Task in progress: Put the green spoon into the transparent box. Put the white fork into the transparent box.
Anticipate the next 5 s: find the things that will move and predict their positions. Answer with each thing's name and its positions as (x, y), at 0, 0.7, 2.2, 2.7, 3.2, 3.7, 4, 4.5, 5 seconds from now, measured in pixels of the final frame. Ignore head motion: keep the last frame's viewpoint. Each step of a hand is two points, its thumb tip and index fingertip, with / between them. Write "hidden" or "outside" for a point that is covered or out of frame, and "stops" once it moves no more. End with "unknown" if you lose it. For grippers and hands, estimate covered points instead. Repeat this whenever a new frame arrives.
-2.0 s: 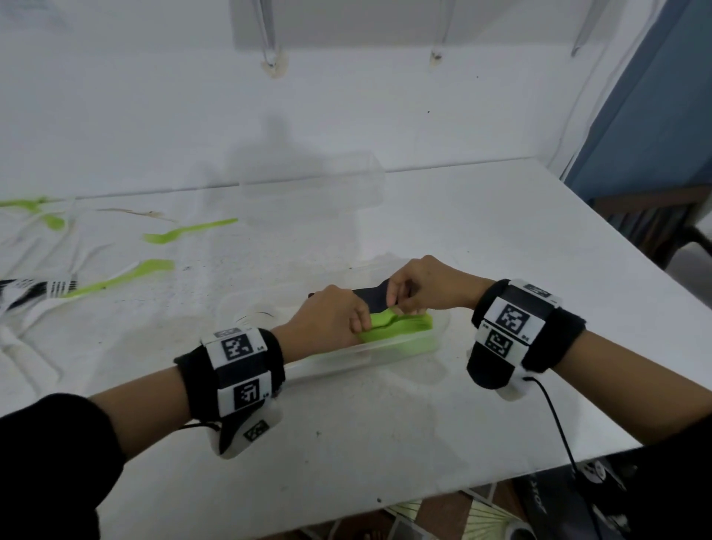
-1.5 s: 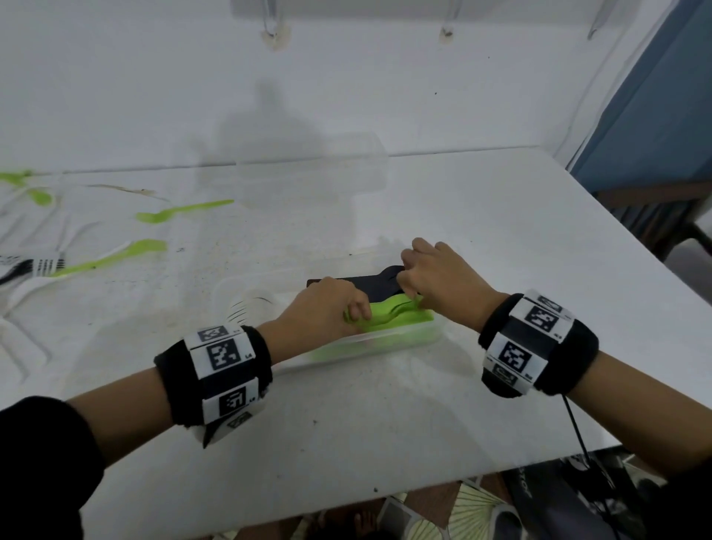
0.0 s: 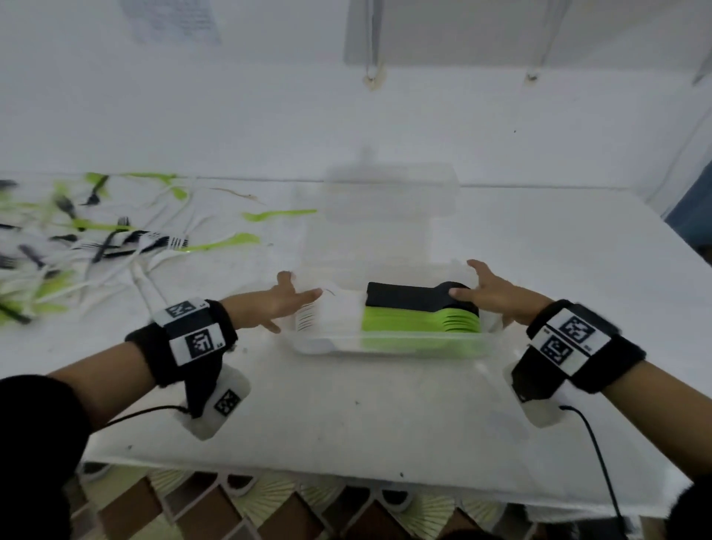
transparent box of sorted cutlery: (388, 314) (384, 260) (383, 246) stops
large transparent box: (389, 194) (389, 194) (392, 184) (390, 171) (366, 328) (365, 344) (373, 326) stops
left hand: (321, 287)/(293, 270) (311, 220)/(299, 213) (330, 146)/(325, 165) (297, 143)/(308, 137) (244, 297)/(253, 278) (244, 327)/(249, 306) (228, 321)/(237, 305) (79, 312)/(91, 302) outside/(4, 297)
right hand: (450, 289)/(467, 259) (441, 227)/(454, 208) (454, 165)/(448, 177) (487, 143)/(490, 131) (461, 317)/(480, 283) (458, 344)/(471, 316) (448, 332)/(459, 303) (188, 307)/(186, 288) (76, 287)/(73, 279)

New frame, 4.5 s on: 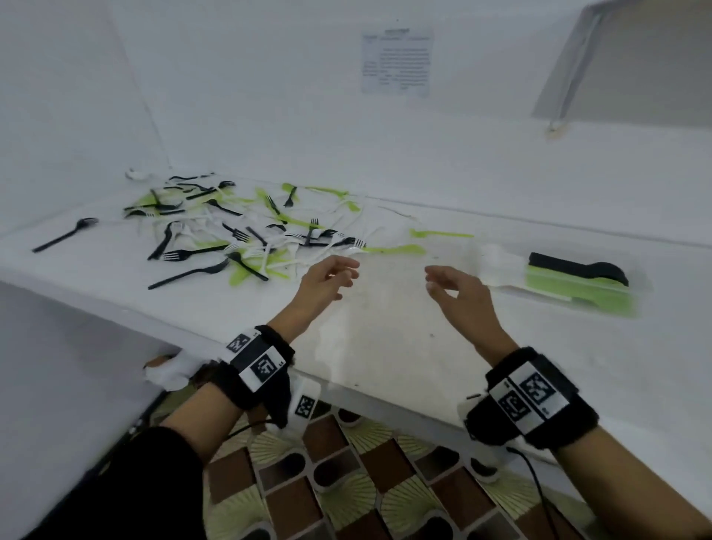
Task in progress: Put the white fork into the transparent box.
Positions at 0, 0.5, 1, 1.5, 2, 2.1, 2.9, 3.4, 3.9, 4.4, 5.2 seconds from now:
bunch of white plastic forks: hidden hidden (334, 269) (354, 232) (328, 257) (329, 259) (337, 225) (320, 267) (349, 201) (372, 203) (370, 261)
bunch of white plastic forks: hidden hidden hidden (342, 233) (341, 208) (336, 201) (322, 252) (304, 211) (300, 236) (306, 231) (352, 203)
left hand: (349, 272)/(358, 267) (263, 258)/(273, 256) (293, 235)/(303, 236) (343, 240)/(340, 232) (330, 200)/(339, 205) (328, 189)/(340, 194) (323, 264)/(319, 259) (318, 204)/(318, 210) (304, 246)/(289, 237) (307, 235)/(303, 227) (359, 200)/(361, 201)
right hand: (428, 284)/(423, 270) (319, 258)/(314, 253) (327, 261)/(337, 255) (350, 225)/(353, 227) (316, 259)/(334, 260) (321, 263)/(334, 261) (330, 230)/(334, 234) (317, 279)/(316, 270) (338, 201)/(342, 206) (359, 200)/(364, 203) (366, 274)/(366, 268)

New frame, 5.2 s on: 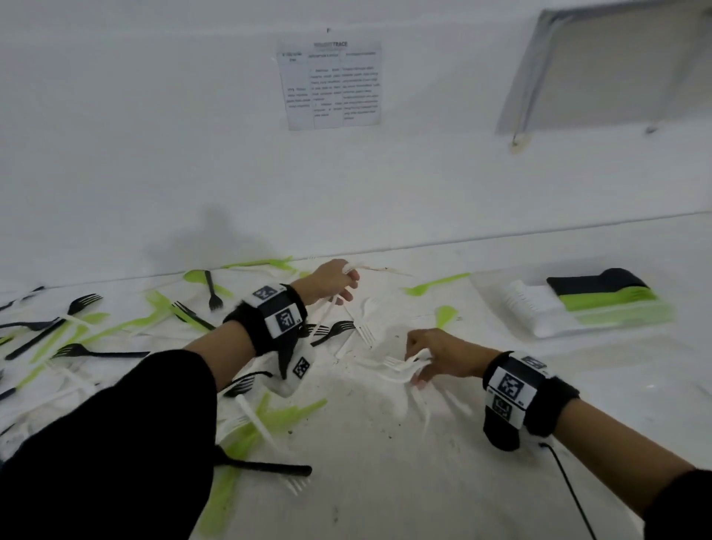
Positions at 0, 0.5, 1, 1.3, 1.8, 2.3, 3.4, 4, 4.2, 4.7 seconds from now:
bunch of white plastic forks: (409, 365) (451, 294) (385, 274) (349, 292) (341, 279) (355, 250) (363, 273) (372, 324) (356, 331) (358, 334)
bunch of white plastic forks: (343, 287) (369, 312) (322, 244) (274, 244) (280, 272) (290, 305) (288, 299) (330, 334) (329, 337) (308, 337)
left hand: (350, 280)/(358, 282) (380, 305)/(368, 299) (332, 228)/(339, 227) (289, 227)/(303, 222) (301, 274)/(288, 283) (302, 314)/(282, 317) (301, 261)/(307, 264) (338, 292)/(347, 296) (338, 302)/(338, 306) (302, 287)/(301, 291)
right hand: (413, 386)/(405, 375) (426, 288)/(425, 292) (377, 284)/(394, 289) (347, 298)/(346, 299) (329, 291)/(335, 285) (346, 251)/(348, 258) (344, 279)/(340, 278) (345, 331)/(361, 337) (327, 346)/(340, 347) (338, 342)/(344, 350)

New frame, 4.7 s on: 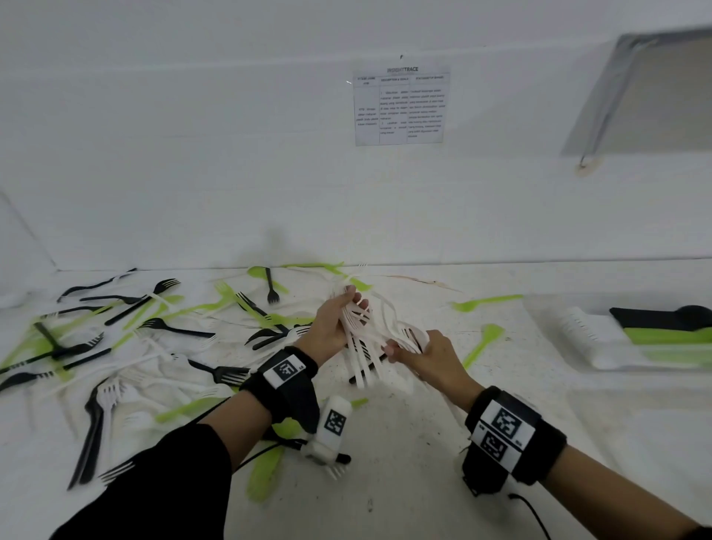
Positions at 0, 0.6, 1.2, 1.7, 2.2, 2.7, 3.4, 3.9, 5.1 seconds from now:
bunch of white plastic forks: (405, 338) (403, 325) (413, 324) (406, 330) (427, 326) (399, 335) (398, 334) (415, 345) (396, 322)
bunch of white plastic forks: (356, 336) (358, 338) (363, 338) (361, 342) (361, 350) (359, 347) (356, 347) (340, 333) (358, 343)
left hand: (355, 289)/(354, 292) (361, 281)/(372, 298) (360, 290)/(370, 298) (377, 295)/(371, 309) (374, 309)/(370, 308) (376, 302)/(370, 311) (374, 298)/(383, 302) (333, 281)/(337, 289) (370, 302)/(366, 307)
right hand: (385, 344)/(390, 352) (381, 326)/(400, 340) (388, 322)/(397, 335) (378, 331)/(383, 331) (405, 308)/(399, 325) (374, 325)/(377, 341) (375, 331)/(378, 343) (394, 327)/(389, 354) (365, 334)/(379, 341)

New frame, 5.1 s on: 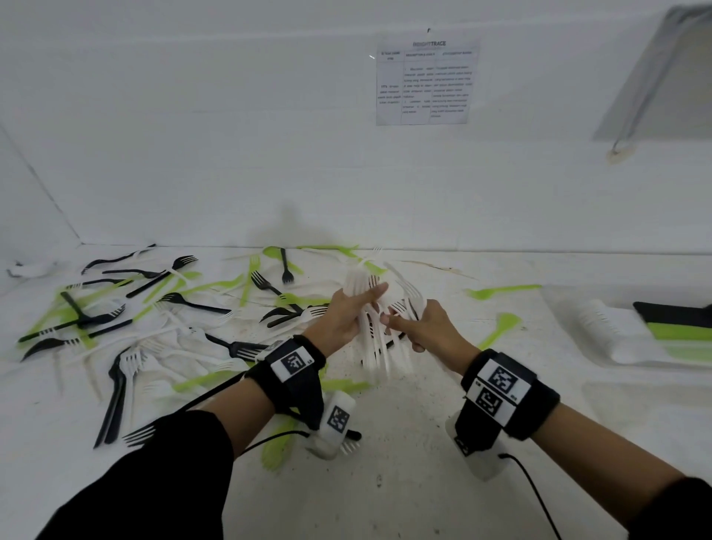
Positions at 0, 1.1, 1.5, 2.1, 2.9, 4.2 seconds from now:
bunch of white plastic forks: (412, 305) (388, 337) (376, 340) (379, 337) (388, 349) (386, 330)
left hand: (385, 284)/(382, 289) (389, 298)/(387, 300) (381, 306)/(381, 310) (378, 297)/(378, 298) (377, 297)/(390, 308) (364, 282)/(357, 304)
right hand: (380, 316)/(393, 324) (398, 305)/(403, 311) (419, 286)/(420, 284) (395, 306)/(403, 331) (399, 324)/(386, 319) (389, 314)/(395, 325)

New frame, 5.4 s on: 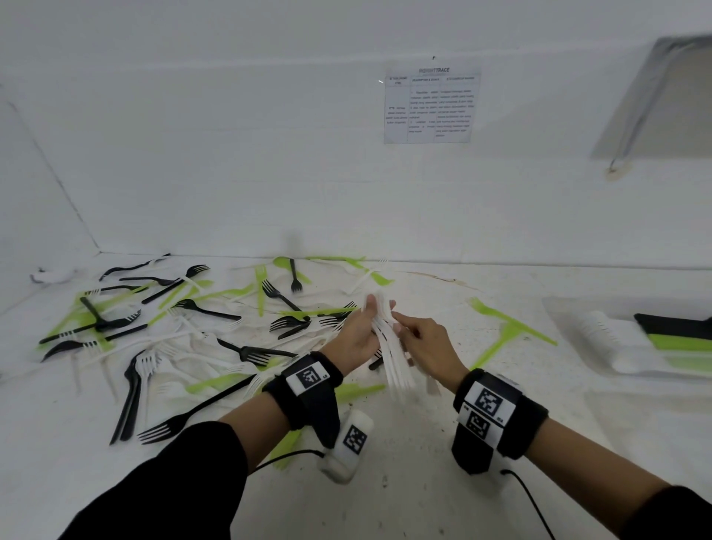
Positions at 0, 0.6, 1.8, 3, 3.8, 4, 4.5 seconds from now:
bunch of white plastic forks: (390, 345) (404, 354) (428, 339) (570, 347) outside (711, 457) (705, 451)
left hand: (372, 297)/(392, 304) (384, 289)/(404, 303) (353, 293)/(369, 296) (559, 325)/(563, 318) (710, 456)/outside (711, 464)/outside (690, 438)/(689, 429)
right hand: (396, 320)/(385, 310) (389, 325)/(389, 346) (423, 339)/(418, 344) (588, 365)/(575, 363) outside outside/(698, 441) outside/(690, 429)

